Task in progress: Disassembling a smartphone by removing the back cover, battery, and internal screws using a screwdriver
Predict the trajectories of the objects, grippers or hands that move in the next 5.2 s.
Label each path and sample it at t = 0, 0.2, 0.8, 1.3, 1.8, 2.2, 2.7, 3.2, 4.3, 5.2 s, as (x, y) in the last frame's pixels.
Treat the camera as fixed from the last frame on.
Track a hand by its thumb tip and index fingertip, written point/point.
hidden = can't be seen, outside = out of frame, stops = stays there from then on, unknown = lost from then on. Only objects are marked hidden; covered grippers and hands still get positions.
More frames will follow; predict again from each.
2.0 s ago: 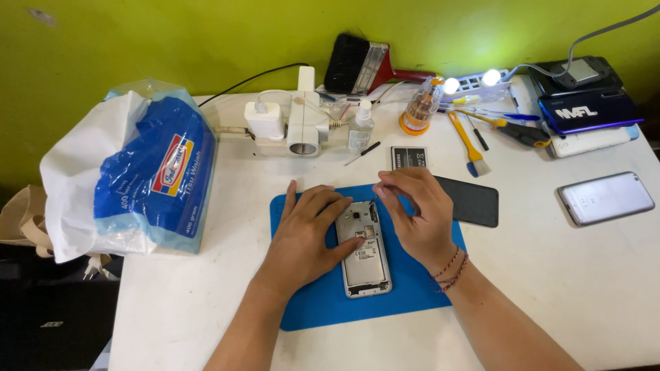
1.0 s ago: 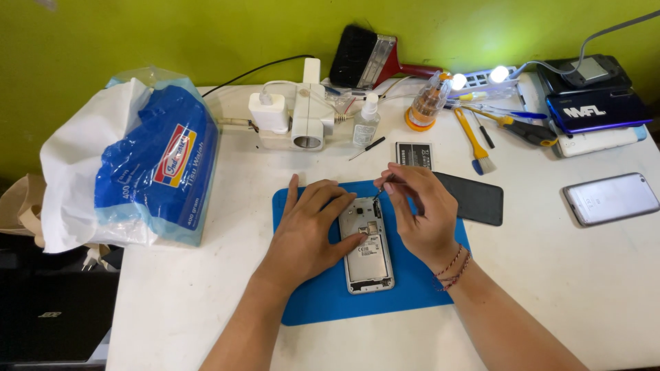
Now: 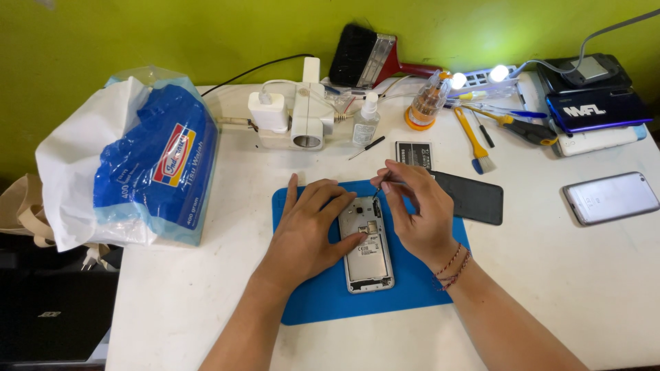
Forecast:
small metal precision screwdriver: (384, 180) (383, 181) (382, 180) (379, 178) (382, 178) (382, 176) (389, 180) (389, 175) (389, 177) (381, 194)
right hand: (389, 183)/(388, 160) (389, 183)/(388, 161) (382, 184)/(383, 162) (383, 183)/(380, 162) (382, 181)/(390, 164) (381, 181)/(391, 155) (393, 177)/(401, 155) (390, 174)/(399, 149) (393, 179)/(386, 154) (373, 193)/(379, 195)

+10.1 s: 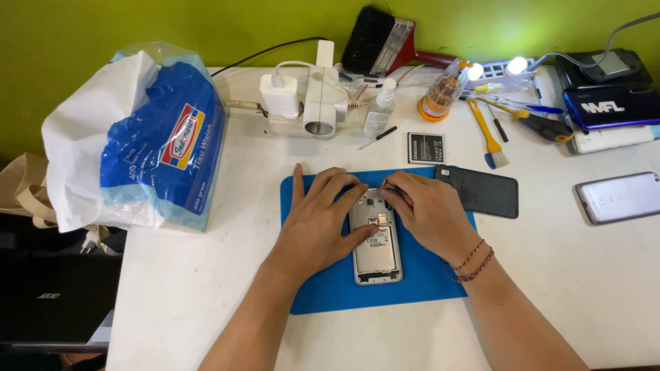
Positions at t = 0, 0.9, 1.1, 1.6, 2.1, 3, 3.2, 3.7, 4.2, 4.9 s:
small metal precision screwdriver: (392, 188) (395, 189) (393, 189) (387, 183) (388, 176) (418, 172) (417, 172) (417, 172) (413, 177) (401, 173)
right hand: (384, 189)/(386, 187) (393, 193)/(384, 190) (392, 192)/(385, 186) (389, 189)/(389, 186) (389, 182)/(392, 182) (412, 162)/(413, 170) (416, 162)/(415, 171) (416, 162)/(414, 171) (401, 170)/(406, 172) (401, 173)/(418, 153)

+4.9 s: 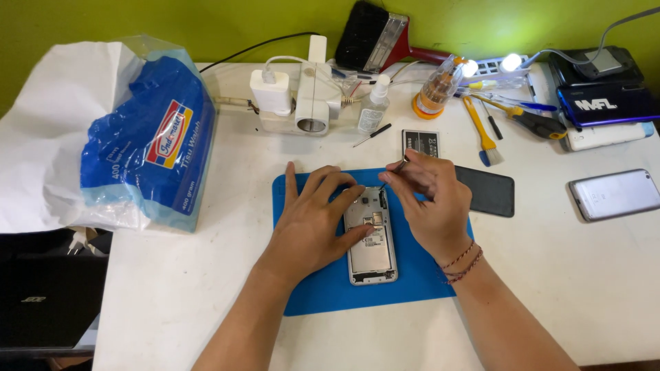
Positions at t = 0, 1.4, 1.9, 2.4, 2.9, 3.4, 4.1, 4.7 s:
small metal precision screwdriver: (395, 171) (391, 174) (397, 172) (404, 170) (401, 170) (382, 165) (376, 171) (377, 173)
left hand: (369, 228)/(362, 191) (368, 229)/(362, 192) (368, 229)/(363, 192) (360, 225)/(342, 185) stops
right hand: (394, 171)/(411, 151) (398, 166)/(393, 143) (405, 166)/(401, 143) (405, 165)/(420, 156) (395, 166)/(417, 146) (381, 160)/(392, 144) (376, 165)/(391, 154) (374, 166)/(392, 157)

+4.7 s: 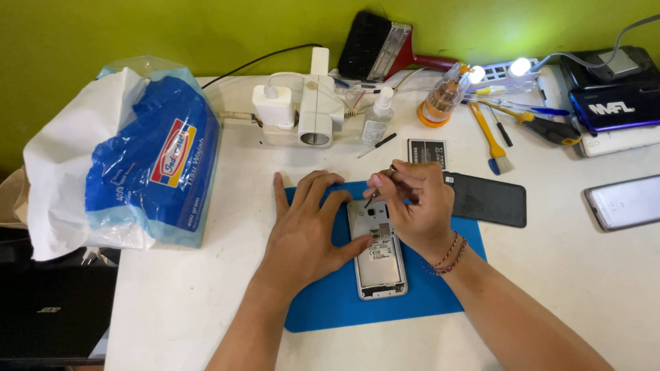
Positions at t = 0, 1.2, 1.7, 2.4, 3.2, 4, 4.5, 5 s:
right hand: (377, 180)/(394, 170) (365, 193)/(367, 176) (366, 190)/(377, 173) (372, 188)/(373, 175) (387, 185)/(378, 168) (371, 189)/(379, 168) (385, 182)/(383, 166) (394, 175)/(391, 163)

